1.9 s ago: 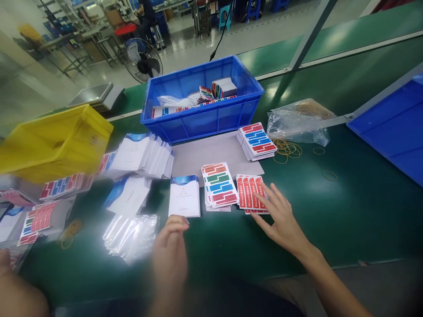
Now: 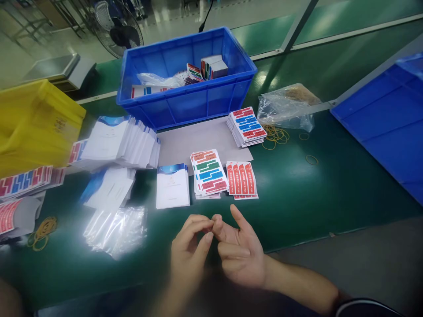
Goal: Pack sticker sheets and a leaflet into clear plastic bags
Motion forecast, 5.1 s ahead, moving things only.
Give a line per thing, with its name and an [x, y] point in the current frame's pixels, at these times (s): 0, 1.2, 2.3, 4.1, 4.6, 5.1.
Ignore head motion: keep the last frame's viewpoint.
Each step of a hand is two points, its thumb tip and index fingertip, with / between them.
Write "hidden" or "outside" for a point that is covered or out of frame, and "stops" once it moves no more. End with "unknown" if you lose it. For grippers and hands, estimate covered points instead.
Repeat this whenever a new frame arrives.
left hand: [210, 232]/[216, 227] [212, 239]/[212, 235] [213, 242]/[214, 238] unknown
right hand: [227, 206]/[214, 218] [230, 209]/[223, 224] [227, 208]/[225, 226] [195, 214]/[188, 187] [189, 187]/[185, 171] [208, 156]/[206, 153]

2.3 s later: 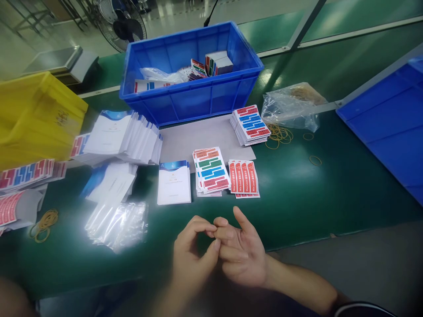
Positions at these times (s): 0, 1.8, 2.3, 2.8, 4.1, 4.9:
white and blue leaflet: [174, 183] hidden hidden hidden [229, 232] [235, 235]
multicolour sticker sheet: [211, 170] [211, 170] [211, 170] [212, 173] [217, 238] [225, 244]
right hand: [229, 206]/[228, 224] [196, 211]/[190, 184] [191, 184]/[187, 168] [211, 154]/[209, 151] [246, 194]/[240, 179] unknown

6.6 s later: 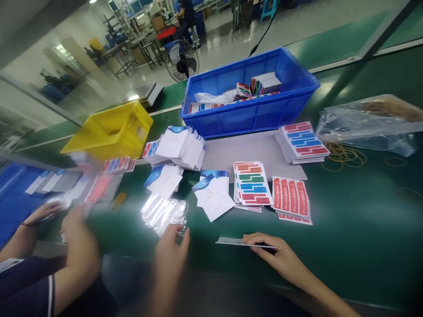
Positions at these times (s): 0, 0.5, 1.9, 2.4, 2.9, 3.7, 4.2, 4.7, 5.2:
white and blue leaflet: [245, 244] hidden hidden hidden [260, 234] [361, 268] [366, 283] [370, 286] [358, 281]
multicolour sticker sheet: [245, 244] [220, 248] [231, 235] [229, 241] [239, 236] [298, 244] [314, 261] [315, 263] [310, 261]
red sticker sheet: [245, 245] [244, 247] [244, 249] [242, 255] [252, 254] [330, 284] [347, 307] [349, 311] [338, 304]
clear plastic zip bag: [165, 214] [165, 216] [229, 220] [232, 223] [235, 245] [256, 239] [259, 251] stops
left hand: [189, 231]/[187, 232] [160, 233]/[163, 239] [238, 252]/[245, 255] [236, 254]/[237, 268] [245, 266]/[249, 278] [266, 251]/[269, 265] [278, 259]/[280, 273] [282, 261]/[285, 277] [283, 261]/[286, 275]
right hand: [252, 246]/[246, 247] [248, 245]/[241, 246] [245, 251]/[245, 260] [244, 252]/[256, 271] [257, 252]/[263, 267] [341, 283]/[319, 263] [355, 294]/[325, 277] [358, 299]/[327, 285] [346, 292]/[320, 283]

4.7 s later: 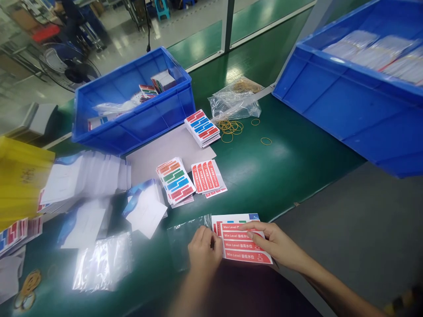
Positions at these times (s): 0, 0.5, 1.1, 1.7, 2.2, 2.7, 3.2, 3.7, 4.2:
white and blue leaflet: [252, 217] [249, 217] [243, 217] [229, 213] [221, 217] [221, 216] [210, 219] hidden hidden
multicolour sticker sheet: [226, 221] [224, 221] [224, 221] [211, 217] [203, 220] [199, 217] [191, 220] hidden hidden
red sticker sheet: [245, 243] [242, 242] [237, 242] [225, 239] [217, 240] [213, 240] [206, 243] [195, 236] [207, 235]
clear plastic zip bag: [188, 241] [189, 239] [188, 239] [184, 238] [178, 234] [176, 230] [180, 234] [197, 238] [205, 230]
left hand: [211, 233]/[214, 245] [212, 232]/[216, 242] [213, 231]/[216, 239] [201, 230]/[205, 234] [198, 234]/[199, 238] [194, 233]/[195, 245] [195, 238]/[199, 248] [203, 247]/[205, 245] [185, 228]/[190, 234]
right hand: [246, 232]/[237, 231] [242, 231]/[235, 232] [235, 231]/[228, 231] [223, 228]/[221, 231] [219, 230]/[216, 235] [216, 230]/[213, 230] [209, 238]/[206, 207] [203, 231]/[209, 232] [218, 215]/[216, 220]

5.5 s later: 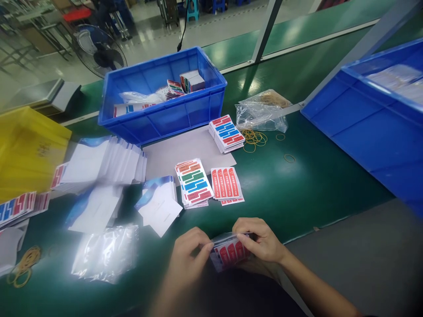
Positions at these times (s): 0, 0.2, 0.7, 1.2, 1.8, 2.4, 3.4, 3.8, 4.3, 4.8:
red sticker sheet: [232, 253] [232, 252] [223, 247] [200, 222] [169, 129] stops
clear plastic zip bag: [229, 250] [229, 250] [223, 247] [200, 222] [168, 129] stops
white and blue leaflet: [160, 210] [160, 210] [160, 210] [160, 210] [160, 211] [161, 236] [163, 234] [169, 246] [172, 233] [175, 232]
multicolour sticker sheet: [194, 181] [194, 181] [194, 181] [194, 181] [194, 181] [194, 181] [192, 184] [186, 232] [193, 236] [197, 236]
left hand: [210, 243]/[211, 253] [211, 242]/[210, 253] [218, 247]/[219, 258] [152, 236]/[156, 231] [155, 229]/[158, 234] [149, 247]/[142, 231] [155, 236]/[149, 225] [170, 234]/[176, 222] [183, 238]/[180, 224] [187, 238]/[183, 225]
right hand: [238, 235]/[240, 245] [237, 235]/[239, 246] [223, 243]/[227, 256] [212, 214]/[212, 219] [183, 129]/[183, 120] [199, 197]/[193, 185] [198, 164]/[202, 167] [186, 199]/[191, 201] [232, 204]/[229, 188] [229, 199]/[226, 188]

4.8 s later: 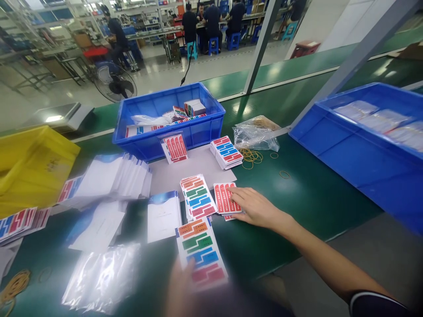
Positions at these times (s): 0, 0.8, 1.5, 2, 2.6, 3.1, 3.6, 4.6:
white and blue leaflet: [181, 248] [186, 260] [191, 272] [208, 242] [197, 251] [203, 246] [200, 247] [245, 222]
multicolour sticker sheet: [202, 253] [208, 277] [193, 271] [174, 272] [180, 267] [187, 256] [190, 251] [198, 242]
red sticker sheet: [227, 198] [205, 241] [190, 273] [194, 265] [201, 268] [210, 265] [203, 258] [229, 248]
clear plastic zip bag: hidden hidden [95, 279] [105, 275] [171, 258] [180, 252] [180, 256] [167, 275]
left hand: [194, 254]/[188, 241] [198, 250]/[201, 241] [177, 280]/[179, 274] [133, 287]/[137, 288] [195, 276]/[198, 291] [201, 272]/[210, 269] unknown
right hand: [232, 214]/[229, 202] [222, 263]/[207, 258] [196, 270]/[190, 271] [199, 254]/[193, 241] [194, 275]/[188, 279] [203, 269]/[198, 278] [196, 269]/[198, 280] [234, 244]/[226, 236]

